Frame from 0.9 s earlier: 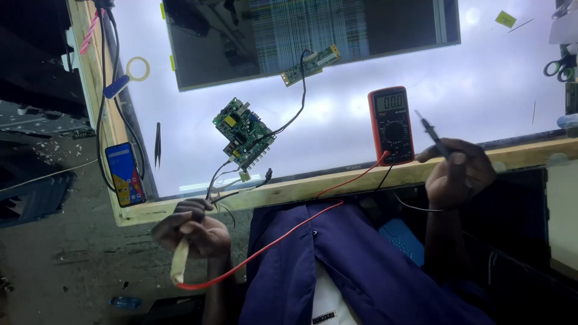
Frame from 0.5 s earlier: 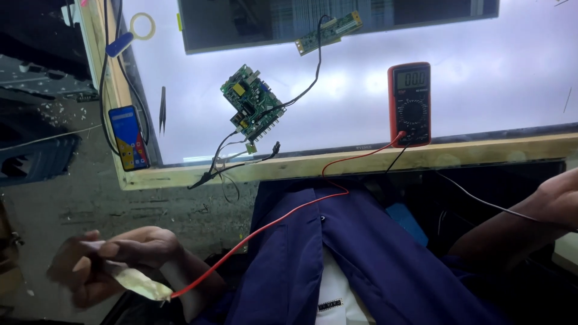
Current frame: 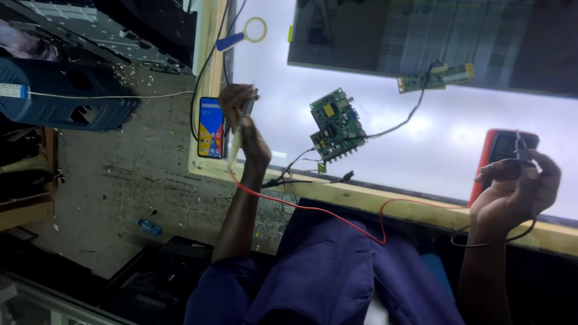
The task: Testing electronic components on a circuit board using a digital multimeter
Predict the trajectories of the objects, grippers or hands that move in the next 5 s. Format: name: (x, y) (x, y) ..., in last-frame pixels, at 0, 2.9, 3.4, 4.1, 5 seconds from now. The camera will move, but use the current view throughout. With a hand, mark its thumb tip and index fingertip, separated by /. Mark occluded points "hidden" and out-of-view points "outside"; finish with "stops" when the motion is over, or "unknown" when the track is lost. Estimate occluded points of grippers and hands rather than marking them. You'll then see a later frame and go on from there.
red test probe with taped handle: (238, 134) (266, 38) (269, 40) (269, 24) (283, 41)
black test probe: (522, 155) hidden hidden (453, 130) (494, 92)
left hand: (247, 115)/(248, 100) (281, 27)/(282, 31) (285, 29)/(284, 32) (287, 18)/(286, 25) (280, 40)/(283, 44)

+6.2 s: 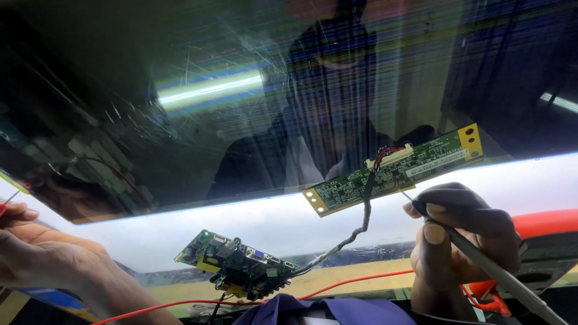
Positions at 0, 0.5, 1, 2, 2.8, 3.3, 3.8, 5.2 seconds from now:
red test probe with taped handle: (3, 209) outside outside outside outside outside outside outside
black test probe: (483, 260) (449, 258) (448, 257) (447, 256) (444, 257) (443, 256) (436, 255) (431, 255)
left hand: outside/(14, 225) outside outside outside outside outside outside outside
right hand: (434, 225)/(442, 214) (408, 230)/(409, 212) (409, 228)/(410, 215) (406, 228)/(410, 212) (402, 232)/(409, 216) (403, 225)/(402, 213) (400, 224)/(408, 217) (394, 225)/(397, 217)

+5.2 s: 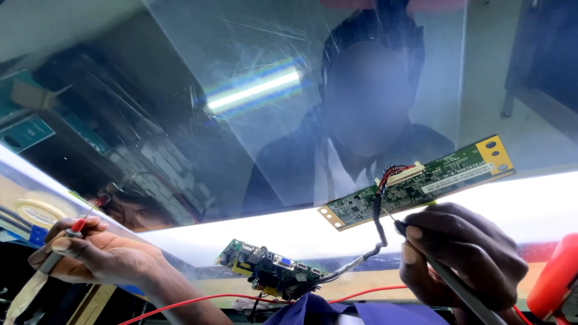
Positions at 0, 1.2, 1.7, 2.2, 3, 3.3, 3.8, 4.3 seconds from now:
red test probe with taped handle: (47, 266) (48, 265) (48, 266) (49, 264) (34, 281) (32, 278) (80, 211) (45, 258)
black test probe: (450, 276) (450, 277) (449, 276) (446, 277) (460, 298) (470, 316) (480, 322) (481, 316)
left hand: (65, 236)/(64, 242) (66, 236)/(71, 247) (60, 240)/(72, 250) (63, 237)/(68, 245) (45, 252)/(61, 256) (40, 254)/(53, 255) (67, 211)/(98, 200) (41, 249)/(61, 250)
right hand: (408, 241)/(411, 233) (409, 240)/(412, 234) (409, 238)/(409, 233) (406, 238)/(407, 232) (412, 240)/(408, 241) (414, 242)/(412, 253) (425, 251)/(421, 266) (422, 250)/(422, 265)

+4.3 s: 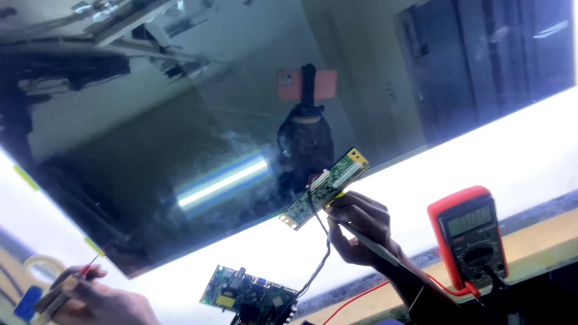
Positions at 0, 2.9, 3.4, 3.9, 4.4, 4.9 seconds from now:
red test probe with taped handle: (60, 300) hidden (64, 313) (53, 318) (49, 324) outside
black test probe: (368, 242) (373, 248) outside outside outside (516, 310)
red digital multimeter: (468, 239) (468, 239) (468, 239) (468, 239) (478, 249) (471, 244)
right hand: (332, 214)/(334, 222) (348, 222)/(344, 230) outside (472, 314)/(474, 320) (547, 319)/(546, 315) (523, 295)/(527, 293)

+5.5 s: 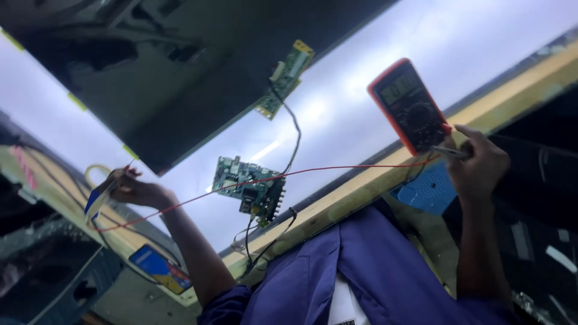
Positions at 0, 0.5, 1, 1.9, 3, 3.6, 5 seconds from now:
red test probe with taped handle: (107, 192) (98, 195) (111, 170) (124, 171) (113, 167) (107, 175) hidden
black test probe: (452, 152) (411, 155) (311, 109) (313, 111) (305, 106) (278, 125) (284, 127)
red digital multimeter: (410, 107) (397, 108) stops
left hand: (119, 175)/(120, 176) (111, 175)/(115, 175) (111, 167)/(120, 171) (120, 173)/(128, 175) (118, 152)/(118, 163) (112, 158)/(115, 168) unknown
right hand: (453, 136)/(456, 128) (422, 156)/(407, 135) (290, 96)/(308, 84) (296, 98)/(301, 96) (292, 100)/(296, 100) (268, 119)/(266, 114) (263, 117)/(265, 112)

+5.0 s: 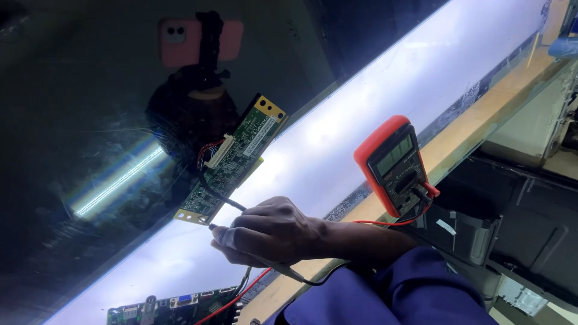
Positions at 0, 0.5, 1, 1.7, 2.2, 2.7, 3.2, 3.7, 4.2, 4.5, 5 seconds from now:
black test probe: (262, 257) (259, 257) (251, 258) (254, 262) (257, 263) (253, 267) (260, 255) (258, 255) (276, 225) (258, 248) (270, 269)
right hand: (214, 239)/(221, 236) (212, 242)/(215, 236) (211, 243)/(216, 244) (215, 246)/(222, 249) (216, 244)/(222, 245) (214, 246)/(220, 244) (225, 239)/(231, 236) (223, 240)/(230, 238) (267, 236)/(252, 217) (231, 237)/(224, 235) (228, 241)/(228, 241)

